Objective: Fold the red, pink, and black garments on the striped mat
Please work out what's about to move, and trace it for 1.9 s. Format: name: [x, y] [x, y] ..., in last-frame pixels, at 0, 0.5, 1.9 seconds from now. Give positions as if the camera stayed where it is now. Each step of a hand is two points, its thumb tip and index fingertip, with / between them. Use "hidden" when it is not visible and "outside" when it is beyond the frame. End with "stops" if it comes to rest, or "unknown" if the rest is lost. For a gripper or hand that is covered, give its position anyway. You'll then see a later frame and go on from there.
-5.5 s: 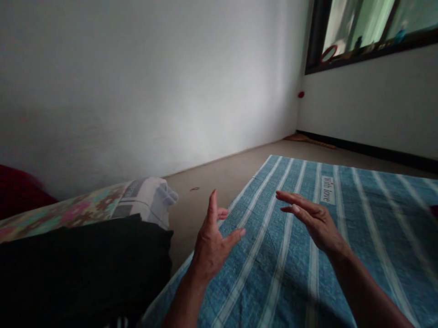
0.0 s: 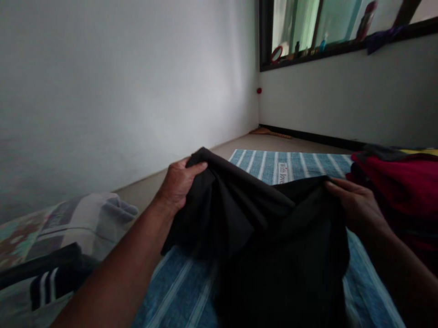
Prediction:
black long-sleeved garment: [270, 241] [278, 235] [278, 228]
left hand: [205, 154]/[203, 149] [227, 194]/[227, 188] [241, 170]/[238, 173]

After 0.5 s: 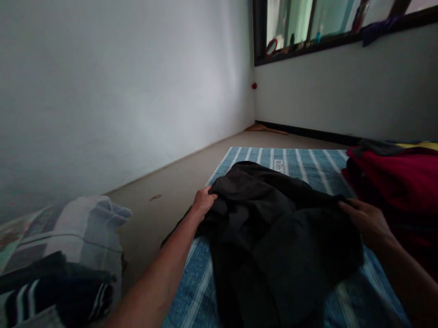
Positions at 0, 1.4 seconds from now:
left hand: [220, 195]/[221, 189] [234, 170]/[233, 173]
right hand: [337, 203]/[334, 204] [290, 184]/[297, 186]

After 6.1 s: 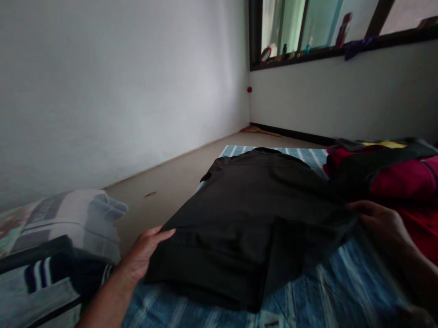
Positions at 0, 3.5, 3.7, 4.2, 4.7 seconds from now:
black long-sleeved garment: [253, 219] [267, 207] [267, 207] [261, 211] [261, 221]
left hand: [181, 232]/[180, 227] [238, 155]/[237, 153] [253, 165]/[249, 161] [236, 174]/[232, 170] [220, 190]/[215, 184]
right hand: [355, 218]/[347, 215] [296, 158]/[297, 157] [275, 165]/[276, 163] [286, 178]/[291, 174] [292, 200]/[296, 191]

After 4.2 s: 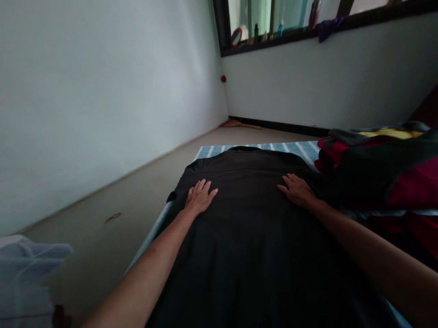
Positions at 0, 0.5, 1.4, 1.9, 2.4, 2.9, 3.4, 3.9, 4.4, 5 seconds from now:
black long-sleeved garment: [253, 232] [252, 245] [259, 249] [265, 250] [261, 250] [261, 252] [261, 251] [257, 247] [263, 248] [253, 245]
left hand: [216, 188]/[211, 181] [195, 217]/[188, 208] [195, 254]/[186, 236] [190, 268]/[180, 248] [188, 268]/[178, 247] [189, 267]/[179, 247] [185, 269]/[177, 250] [178, 291]/[171, 268] [166, 311]/[160, 280] [188, 325]/[181, 285]
right hand: [278, 186]/[282, 178] [291, 218]/[292, 203] outside/[304, 303] outside outside outside outside outside outside outside

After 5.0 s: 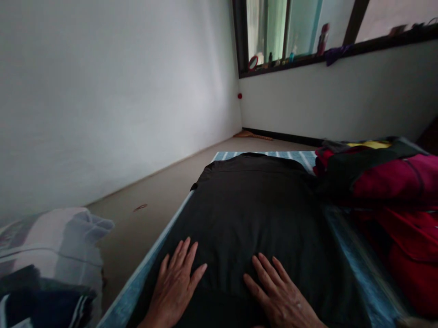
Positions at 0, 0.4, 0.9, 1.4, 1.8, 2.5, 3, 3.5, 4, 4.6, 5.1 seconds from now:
black long-sleeved garment: [253, 230] [248, 224] [241, 198] [241, 198] [241, 198] [241, 198] [241, 198] [241, 198] [241, 198] [244, 196] [253, 186]
left hand: [202, 266]/[198, 244] [218, 247]/[212, 227] [244, 234]/[238, 218] [276, 166]/[269, 161] [279, 162]/[271, 157] [284, 165]/[281, 162] [288, 166]/[285, 164] [291, 169]/[286, 166] unknown
right hand: outside/[244, 277] [250, 301]/[244, 263] [276, 228]/[278, 208] [276, 233]/[277, 209] [274, 231]/[276, 210] [276, 228]/[275, 210] [274, 232]/[276, 208] [273, 230]/[276, 208] [275, 226]/[277, 207] stops

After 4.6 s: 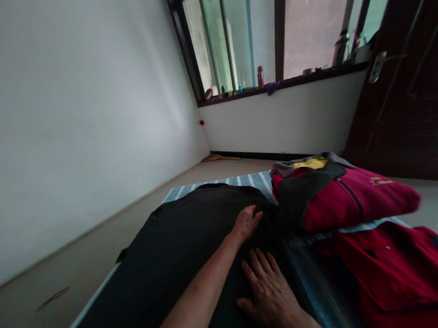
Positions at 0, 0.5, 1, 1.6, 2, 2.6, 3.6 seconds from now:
left hand: [260, 212]/[260, 208] [299, 194]/[293, 187] [227, 187]/[221, 187] [203, 244]/[188, 231] [216, 251]/[232, 234] [199, 229]/[192, 232] [187, 217]/[184, 220]

